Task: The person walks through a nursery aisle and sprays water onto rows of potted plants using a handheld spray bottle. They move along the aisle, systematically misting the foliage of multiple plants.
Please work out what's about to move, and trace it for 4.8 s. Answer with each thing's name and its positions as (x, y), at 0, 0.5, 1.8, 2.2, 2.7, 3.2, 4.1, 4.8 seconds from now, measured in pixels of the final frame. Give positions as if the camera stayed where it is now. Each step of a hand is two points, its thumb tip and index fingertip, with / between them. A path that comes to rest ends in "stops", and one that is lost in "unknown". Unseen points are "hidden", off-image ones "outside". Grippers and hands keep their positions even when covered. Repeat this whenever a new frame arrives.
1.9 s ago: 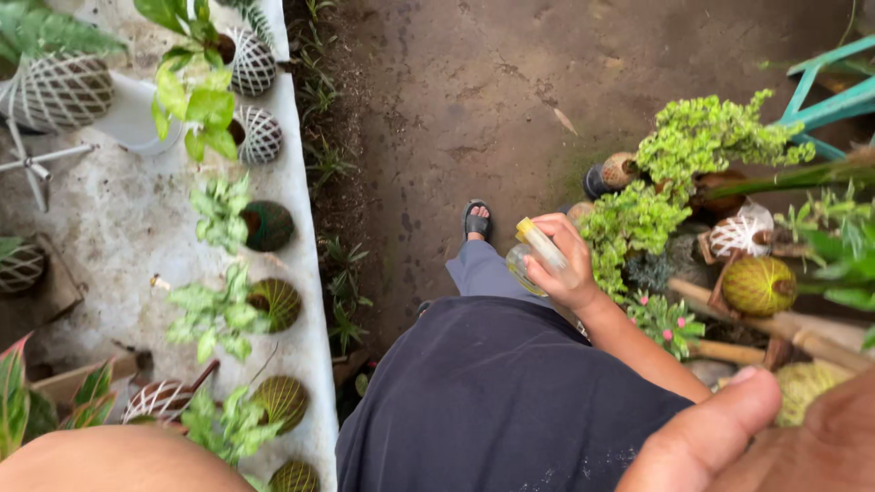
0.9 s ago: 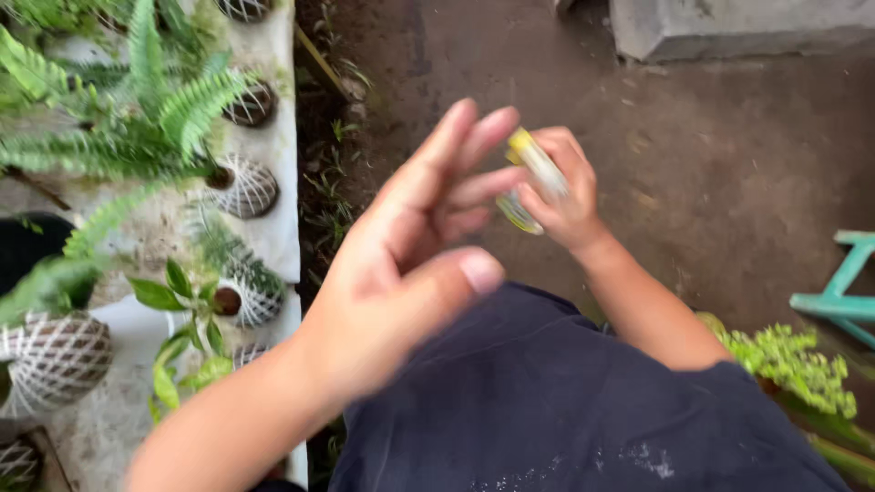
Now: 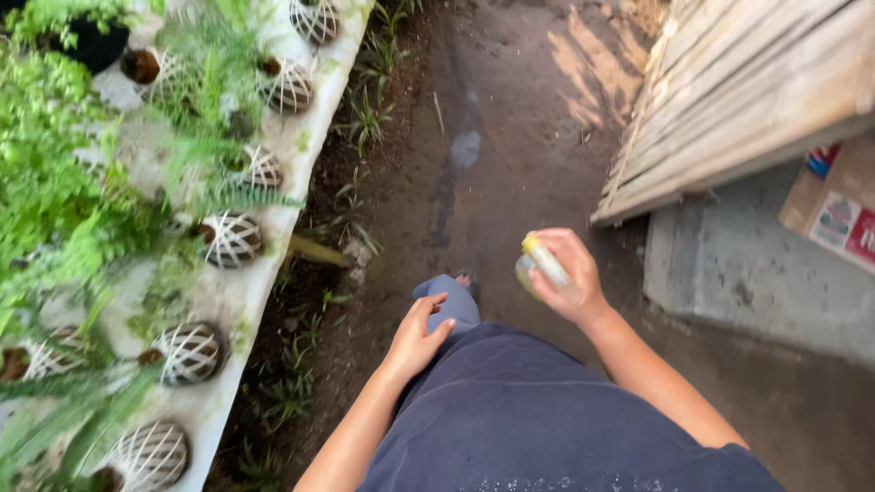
clear spray bottle with yellow nozzle: (543, 265) (606, 22) outside outside outside outside outside outside
left hand: (453, 323)/(445, 295) (540, 45)/(530, 20) outside outside outside outside outside outside
right hand: (534, 272)/(536, 246) (598, 37)/(598, 9) outside outside outside outside outside outside

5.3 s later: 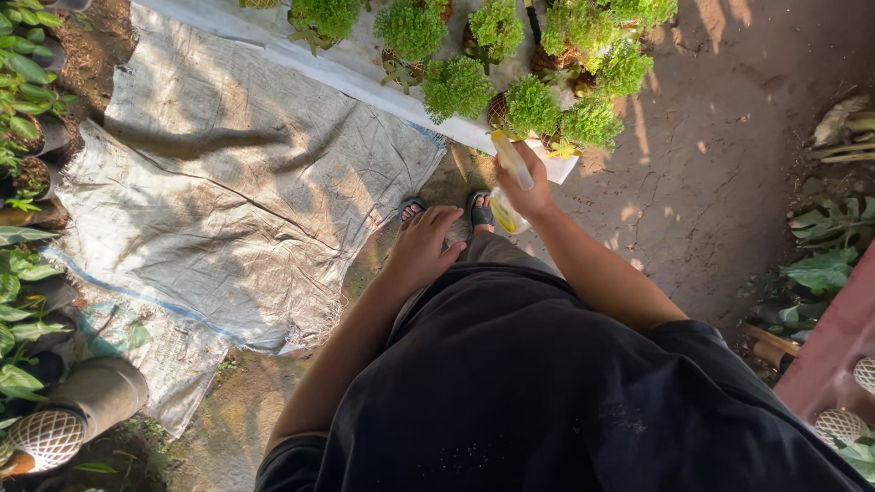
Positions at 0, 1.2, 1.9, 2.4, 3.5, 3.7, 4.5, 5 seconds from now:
clear spray bottle with yellow nozzle: (514, 169) (520, 153) (524, 109) (541, 128) (584, 156) (590, 168) (594, 202) (612, 185)
left hand: (461, 246)/(458, 210) (478, 262)/(465, 227) (484, 246)/(467, 217) (490, 239)/(474, 209) (553, 207)/(538, 156) (571, 213)/(553, 150) (573, 248)/(568, 218) (595, 217)/(592, 151)
right hand: (499, 170)/(503, 158) (503, 155)/(507, 143) (503, 109)/(510, 79) (521, 132)/(525, 119) (567, 154)/(578, 142) (576, 172)/(585, 157) (581, 202)/(587, 193) (592, 187)/(606, 165)

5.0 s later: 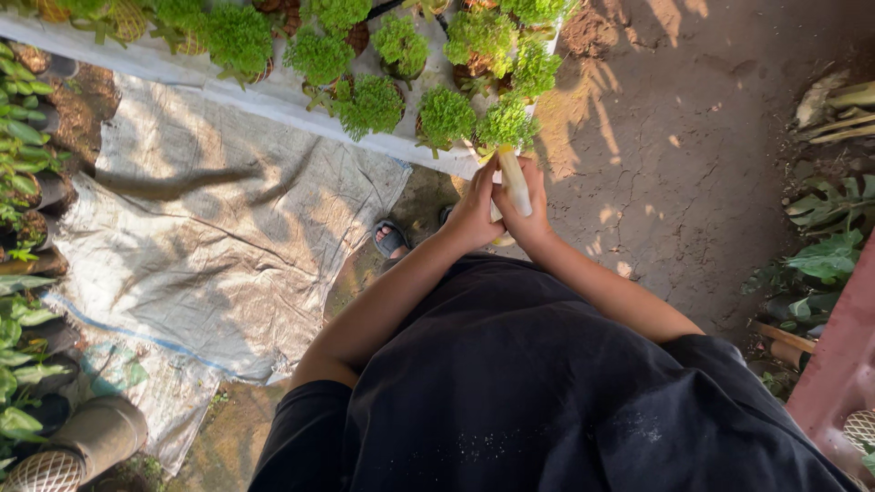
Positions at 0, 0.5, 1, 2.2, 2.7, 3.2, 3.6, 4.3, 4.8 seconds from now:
clear spray bottle with yellow nozzle: (514, 184) (539, 146) (568, 161) (567, 134) (559, 111) (565, 48) (515, 56) (502, 91) (564, 46)
left hand: (512, 219)/(495, 154) (539, 183)/(508, 104) (527, 209)/(511, 151) (496, 222)/(491, 191) (498, 209)/(493, 172) (504, 190)/(496, 147) (496, 192)/(485, 145) (491, 193)/(475, 148) (488, 195)/(474, 152)
right hand: (496, 189)/(505, 166) (516, 154)/(533, 114) (554, 149)/(563, 147) (551, 130)/(562, 119) (543, 103)/(558, 95) (547, 44)/(562, 31) (500, 58)/(511, 43) (486, 91)/(499, 79) (545, 39)/(562, 27)

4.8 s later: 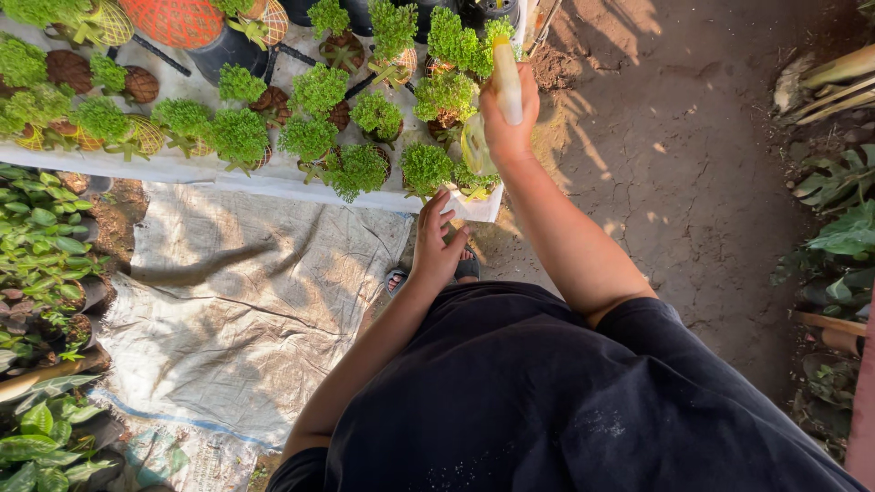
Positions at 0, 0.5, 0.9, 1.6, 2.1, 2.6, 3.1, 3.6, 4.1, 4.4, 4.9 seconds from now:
clear spray bottle with yellow nozzle: (505, 90) (524, 67) (553, 62) (519, 151) (545, 160) (537, 194) (489, 215) (483, 228) (470, 248) (463, 271) (458, 285)
left hand: (468, 230)/(448, 193) (462, 230)/(444, 194) (463, 229)/(446, 193) (466, 230)/(448, 195) (470, 233)/(453, 200) (474, 235)/(459, 201) (477, 242)/(462, 209) (471, 264)/(456, 239) (451, 291)/(429, 255) (464, 308)/(441, 256) (470, 303)/(456, 259)
right hand: (486, 88)/(498, 75) (504, 70)/(518, 57) (532, 63)/(546, 51) (503, 156)/(511, 138) (529, 164)/(538, 150) (523, 194)/(533, 185) (481, 221)/(482, 206) (476, 234)/(477, 223) (459, 250)/(465, 238) (452, 270)/(458, 261) (449, 301)/(466, 254)

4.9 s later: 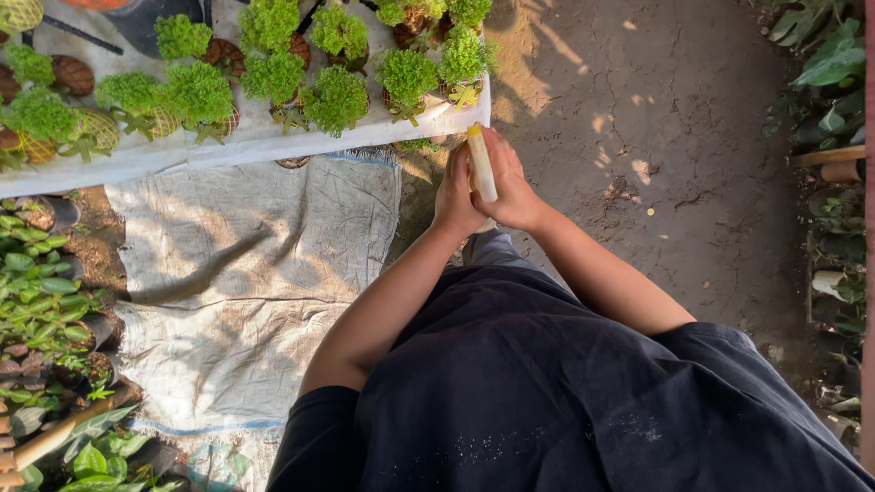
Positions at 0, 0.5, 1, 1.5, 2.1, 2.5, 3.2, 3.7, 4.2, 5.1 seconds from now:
clear spray bottle with yellow nozzle: (481, 167) (465, 173) (463, 128) (436, 95) (419, 86) (393, 76) outside outside outside outside
left hand: (497, 187)/(472, 140) (485, 172)/(471, 149) (481, 125)/(470, 117) (454, 92)/(442, 84) (431, 80)/(415, 74) (408, 64)/(394, 58) outside outside outside outside
right hand: (475, 188)/(482, 126) (491, 218)/(492, 150) (459, 193)/(460, 153) (445, 153)/(440, 121) (429, 145)/(419, 106) (430, 134)/(423, 93) (452, 102)/(449, 59) (462, 92)/(463, 48) (464, 91)/(465, 48) (477, 101)/(477, 65)

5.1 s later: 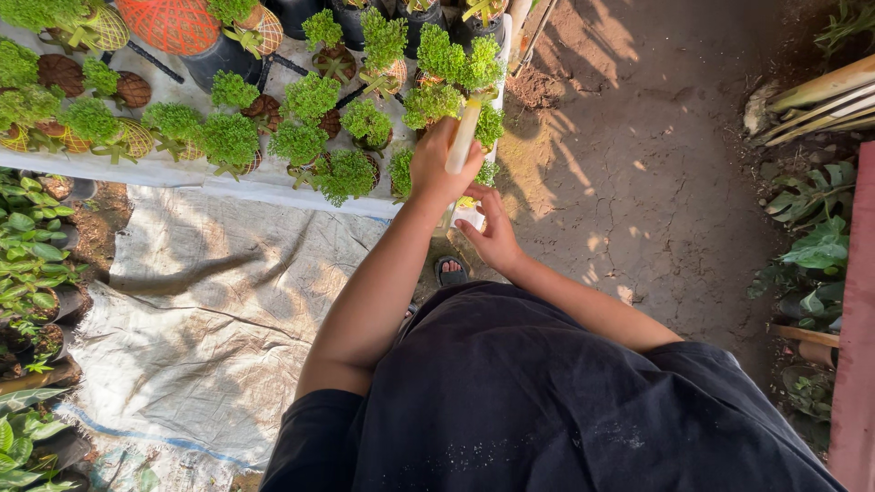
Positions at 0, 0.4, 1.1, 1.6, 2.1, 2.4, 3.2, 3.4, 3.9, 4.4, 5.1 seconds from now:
clear spray bottle with yellow nozzle: (462, 139) (439, 191) (407, 189) (388, 173) (395, 148) (422, 115) (446, 171) (436, 209) (412, 258) (383, 270) (377, 271)
left hand: (477, 145)/(462, 137) (451, 191)/(438, 185) (421, 182)/(409, 179) (405, 165)/(392, 159) (413, 139)/(400, 130) (441, 110)/(429, 104) (464, 177)/(452, 165) (450, 216)/(439, 203) (425, 262)/(413, 248) (399, 272)/(386, 258) (392, 272)/(381, 264)
right hand: (457, 223)/(463, 194) (449, 230)/(451, 200) (441, 232)/(442, 210) (440, 231)/(441, 208) (441, 229)/(440, 205) (444, 229)/(443, 204) (456, 220)/(464, 189) (449, 227)/(452, 202) (423, 265)/(422, 240) (413, 281)/(415, 260) (410, 290)/(411, 267)

